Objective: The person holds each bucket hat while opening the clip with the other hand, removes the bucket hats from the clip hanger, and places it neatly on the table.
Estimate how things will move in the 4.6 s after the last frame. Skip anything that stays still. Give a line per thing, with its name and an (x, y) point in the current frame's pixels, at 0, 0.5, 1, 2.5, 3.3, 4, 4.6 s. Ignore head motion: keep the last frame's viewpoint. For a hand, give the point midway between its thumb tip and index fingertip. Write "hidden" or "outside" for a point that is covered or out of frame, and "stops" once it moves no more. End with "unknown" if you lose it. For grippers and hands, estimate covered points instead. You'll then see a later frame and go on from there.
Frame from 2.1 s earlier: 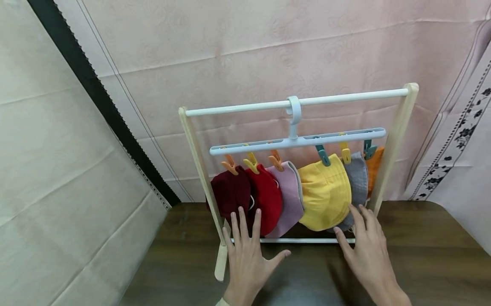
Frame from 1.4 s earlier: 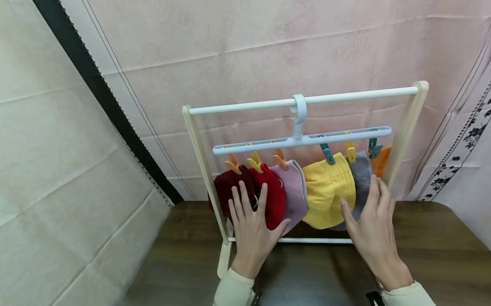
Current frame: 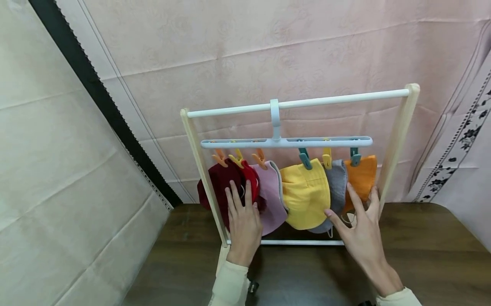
orange bucket hat: (361, 178) (355, 184) (356, 190) (328, 194) (330, 196) (320, 203) (330, 207)
maroon bucket hat: (219, 187) (219, 190) (222, 190) (204, 188) (208, 186) stops
light blue clip hanger: (278, 143) (276, 145) (276, 145) (250, 146) stops
red bucket hat: (252, 178) (248, 178) (250, 175) (230, 177) (232, 188) stops
lilac bucket hat: (271, 196) (268, 190) (268, 187) (246, 179) (249, 204) stops
yellow bucket hat: (305, 195) (302, 199) (302, 199) (280, 196) (285, 188) (275, 184) (272, 186)
gray bucket hat: (338, 189) (334, 194) (334, 197) (309, 196) (309, 191) (300, 189) (298, 188)
left hand: (251, 193) (262, 196) (268, 194) (269, 196) (298, 192) (289, 196) (292, 200)
right hand: (335, 198) (347, 202) (352, 200) (324, 201) (329, 200) (324, 192) (341, 193)

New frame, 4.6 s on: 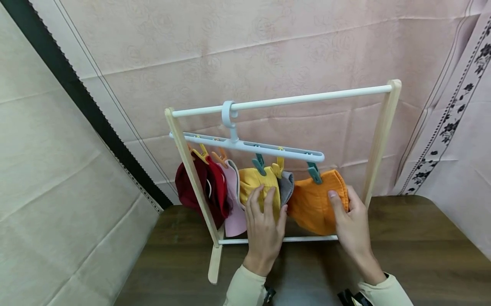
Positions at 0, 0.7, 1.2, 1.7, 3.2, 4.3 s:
orange bucket hat: (317, 204) (324, 202) (324, 207) (323, 207) (322, 217) (328, 215)
yellow bucket hat: (260, 184) (259, 199) stops
left hand: (280, 198) (312, 182) (308, 171) (310, 171) (308, 174) (309, 236)
right hand: (328, 190) (325, 194) (324, 195) (320, 193) (320, 206) (339, 204)

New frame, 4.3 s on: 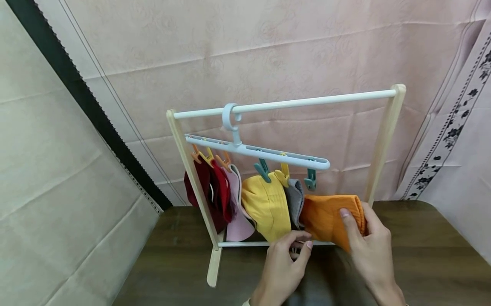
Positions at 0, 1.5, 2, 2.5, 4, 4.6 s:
orange bucket hat: (330, 219) (344, 241) (348, 242) (348, 248) (328, 255) (319, 251)
left hand: (310, 239) (314, 250) (318, 270) (313, 272) (302, 279) (303, 274)
right hand: (341, 208) (371, 213) (381, 208) (387, 209) (356, 218) (338, 218)

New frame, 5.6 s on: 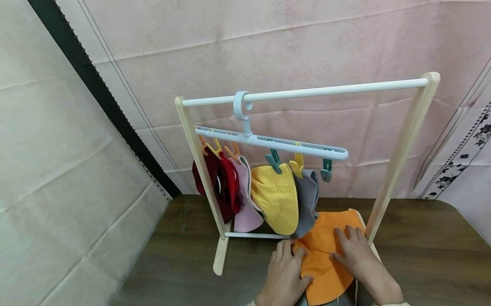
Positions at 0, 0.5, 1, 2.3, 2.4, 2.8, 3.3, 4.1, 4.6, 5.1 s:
orange bucket hat: (327, 253) (325, 253) (324, 251) (322, 272) stops
light blue clip hanger: (249, 139) (249, 139) (249, 139) (249, 139) (249, 139) (249, 139) (251, 140) (259, 139) (270, 137) (282, 136)
left hand: (309, 268) (308, 271) (308, 272) (284, 224) (275, 214) (252, 185) (232, 148) (244, 147) (254, 150) (248, 149)
right hand: (331, 243) (332, 247) (332, 245) (334, 218) (336, 212) (336, 186) (334, 160) (345, 159) (314, 154) (329, 151)

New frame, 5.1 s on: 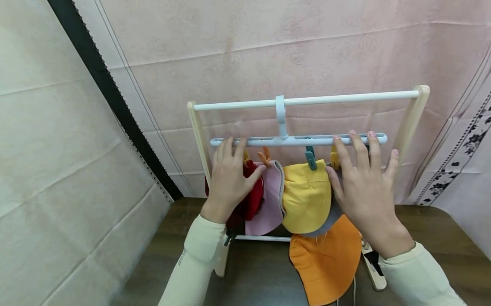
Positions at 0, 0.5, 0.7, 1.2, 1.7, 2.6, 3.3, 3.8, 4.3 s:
maroon bucket hat: (236, 221) (236, 221) (236, 221) (236, 221) (236, 221) (262, 218) (267, 219) (268, 222) (267, 232)
light blue clip hanger: (285, 140) (291, 141) (294, 141) (303, 141) (312, 138) (326, 139) stops
left hand: (254, 152) (237, 147) (234, 145) (237, 152) (248, 160) (265, 169) (269, 183) (268, 180) (271, 183)
right hand: (330, 154) (336, 152) (339, 154) (345, 150) (301, 187) (265, 209) (274, 215) stops

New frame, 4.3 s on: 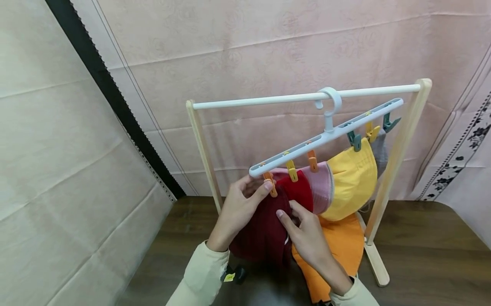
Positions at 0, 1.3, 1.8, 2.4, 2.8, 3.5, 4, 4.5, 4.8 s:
maroon bucket hat: (264, 229) (270, 247) (271, 249) (266, 234) (259, 227) (264, 238) (267, 239) stops
left hand: (271, 180) (265, 173) (271, 208) (262, 206) (237, 194) (226, 201) (228, 202) (227, 197) (227, 202)
right hand: (274, 212) (280, 216) (282, 216) (280, 240) (278, 256) (304, 264) (314, 267) stops

